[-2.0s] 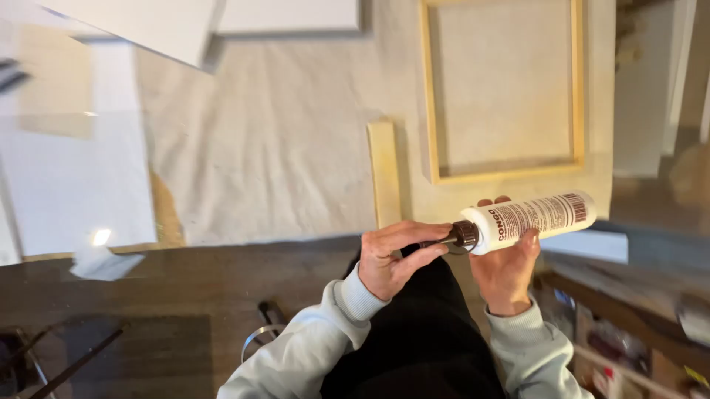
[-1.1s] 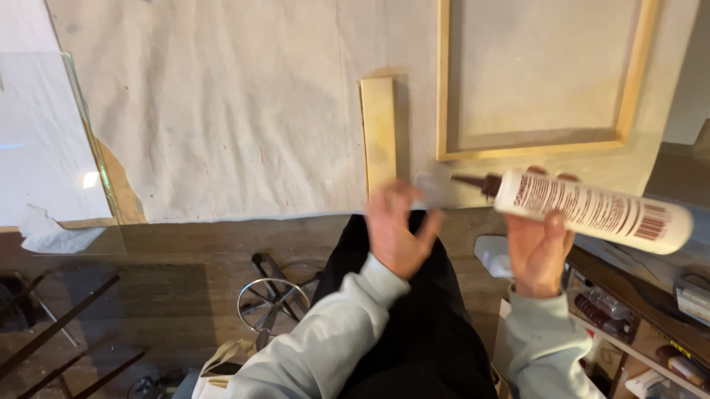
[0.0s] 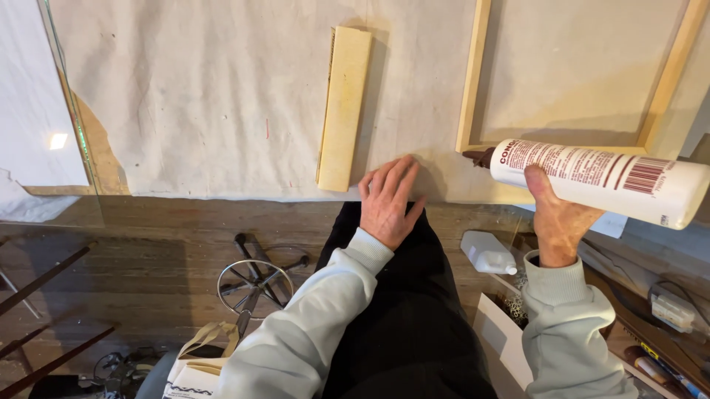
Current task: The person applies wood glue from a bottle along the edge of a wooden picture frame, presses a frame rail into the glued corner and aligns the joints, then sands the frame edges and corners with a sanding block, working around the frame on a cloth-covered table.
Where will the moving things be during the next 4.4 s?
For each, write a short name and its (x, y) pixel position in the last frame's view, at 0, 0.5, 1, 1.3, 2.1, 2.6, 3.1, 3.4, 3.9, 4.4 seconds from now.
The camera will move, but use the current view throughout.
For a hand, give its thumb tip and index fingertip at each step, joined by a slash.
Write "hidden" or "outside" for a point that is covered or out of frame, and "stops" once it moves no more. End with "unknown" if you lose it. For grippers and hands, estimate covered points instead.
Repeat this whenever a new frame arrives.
white glue bottle with brown nozzle: (588, 180) (586, 173) (588, 170) (591, 179) outside outside outside outside outside outside
wooden picture frame: (580, 50) (580, 50) (580, 50) (580, 50) (580, 50) (580, 50) (580, 50) (580, 50) (580, 50) (616, 53)
left hand: (419, 197)/(414, 161) (423, 199)/(421, 161) (450, 184)/(465, 113) (449, 185)/(462, 116) (589, 235)/(623, 197) (610, 221)/(635, 193) (609, 217)/(635, 186) (609, 217)/(632, 186) (627, 201)/(646, 174) (654, 122)/(684, 84)
right hand: (535, 171)/(590, 151) (530, 166)/(587, 147) (530, 164)/(573, 150) (536, 170)/(594, 154) outside outside outside outside outside outside

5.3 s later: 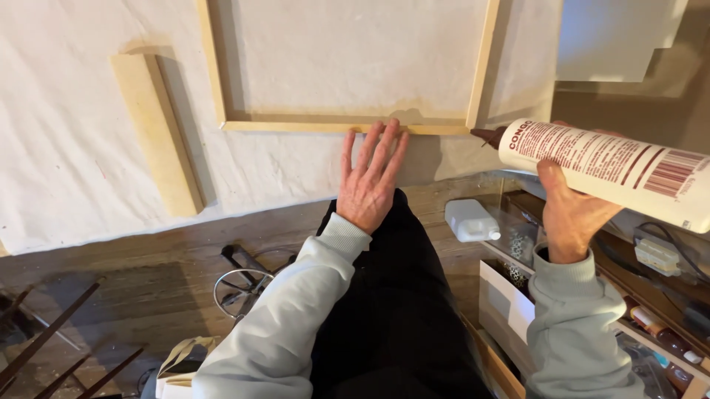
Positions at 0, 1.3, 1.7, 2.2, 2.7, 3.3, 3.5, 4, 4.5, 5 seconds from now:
white glue bottle with brown nozzle: (601, 168) (613, 183) (685, 240) (649, 199) (597, 172) (589, 175) (585, 174) (580, 173) (668, 205) (421, 193)
wooden picture frame: (348, 33) (348, 33) outside (368, 23) (355, 20) stops
left hand: (383, 170)/(403, 129) (397, 160)/(408, 121) (498, 64)/(502, 17) (383, 168)/(393, 144) (376, 169)/(395, 133) (375, 170)/(393, 135) (376, 170)/(392, 135) (376, 169)/(392, 136) (385, 176)/(397, 139) (395, 314)/(339, 225)
right hand: (546, 162)/(627, 133) (549, 173)/(607, 148) (663, 241)/outside (615, 200)/(706, 185) (536, 169)/(587, 140) (519, 169)/(573, 143) (514, 169)/(567, 143) (500, 170)/(536, 146) (632, 205)/(682, 182) (450, 193)/(393, 186)

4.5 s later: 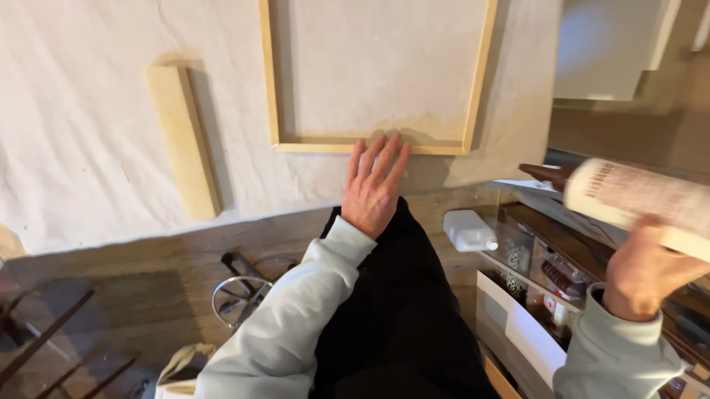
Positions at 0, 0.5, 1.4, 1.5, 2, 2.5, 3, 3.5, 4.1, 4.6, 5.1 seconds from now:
white glue bottle with brown nozzle: (649, 206) (418, 204) (39, 242) (33, 234) (38, 254) (46, 210) stops
left hand: (388, 180)/(400, 145) (408, 303)/(359, 220) (15, 264)/outside (11, 265)/outside (18, 274)/outside (87, 298)/outside (429, 206)/(419, 165) (435, 199)/(416, 154) (431, 202)/(417, 156) (306, 197)/(290, 171) (372, 209)/(374, 173)
right hand: (617, 205)/(660, 183) (454, 193)/(399, 188) outside outside outside (361, 294)/(358, 267) (468, 186)/(463, 140) (471, 191)/(460, 148) (504, 201)/(498, 166) (466, 191)/(484, 156) (457, 199)/(477, 167)

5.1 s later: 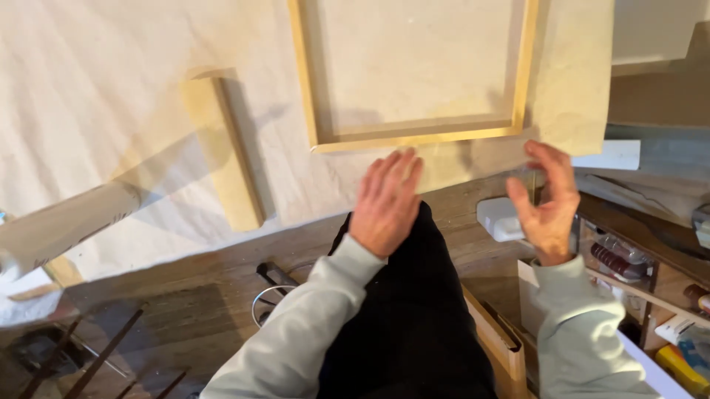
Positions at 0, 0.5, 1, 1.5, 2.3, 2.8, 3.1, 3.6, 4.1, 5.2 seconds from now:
left hand: (413, 197)/(416, 158) (428, 193)/(433, 153) (422, 191)/(431, 151) (422, 191)/(432, 150) (420, 192)/(429, 152) (348, 201)/(310, 171) (353, 197)/(297, 159) (335, 188)/(335, 138) (337, 180)/(339, 136) (333, 135)/(328, 106)
right hand: (506, 180)/(527, 144) (515, 158)/(514, 127) (516, 151)/(508, 129) (508, 167)/(510, 128) (506, 174)/(533, 133) (440, 225)/(448, 162) (416, 230)/(415, 169) (377, 219)/(376, 173) (373, 217)/(368, 179) (379, 210)/(380, 158)

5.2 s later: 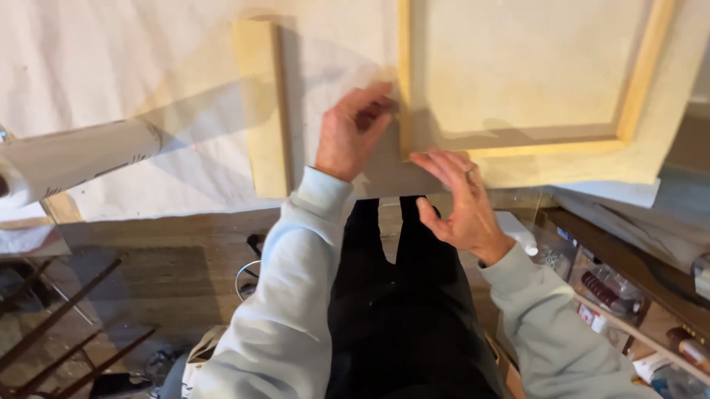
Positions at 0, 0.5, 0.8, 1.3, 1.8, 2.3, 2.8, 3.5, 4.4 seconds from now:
wooden picture frame: (530, 47) (530, 47) (530, 47) (530, 47) (544, 21) outside outside (479, 17) (479, 17)
left hand: (385, 116)/(387, 85) (371, 184)/(382, 149) (408, 197)/(406, 163) (428, 215)/(441, 189) (494, 165)/(485, 167) (659, 11)/outside (461, 124)/(498, 73) (456, 165)/(491, 131) (480, 183)/(512, 145)
right hand: (419, 199)/(433, 148) (433, 211)/(445, 165) (449, 206)/(470, 155) (458, 208)/(484, 151) (571, 215)/(633, 149) outside (700, 225)/outside (535, 191)/(553, 148) (543, 194)/(585, 159)

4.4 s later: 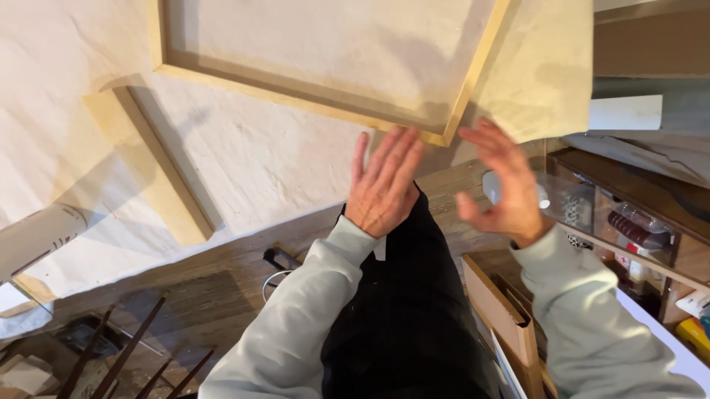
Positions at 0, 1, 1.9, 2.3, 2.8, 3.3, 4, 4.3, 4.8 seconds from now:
wooden picture frame: (327, 28) (327, 28) (327, 28) outside (324, 2) (316, 42) stops
left hand: (404, 181)/(417, 138) (404, 180)/(430, 132) (439, 223)/(449, 192) (303, 177)/(317, 183) (194, 73)/(225, 81) (375, 275)/(376, 251) (403, 210)/(383, 157) (402, 205)/(380, 151) (399, 205)/(378, 152)
right hand: (459, 184)/(483, 142) (466, 154)/(491, 82) (500, 151)/(521, 72) outside (514, 39)/outside (547, 194)/(517, 115) (452, 186)/(426, 148) stops

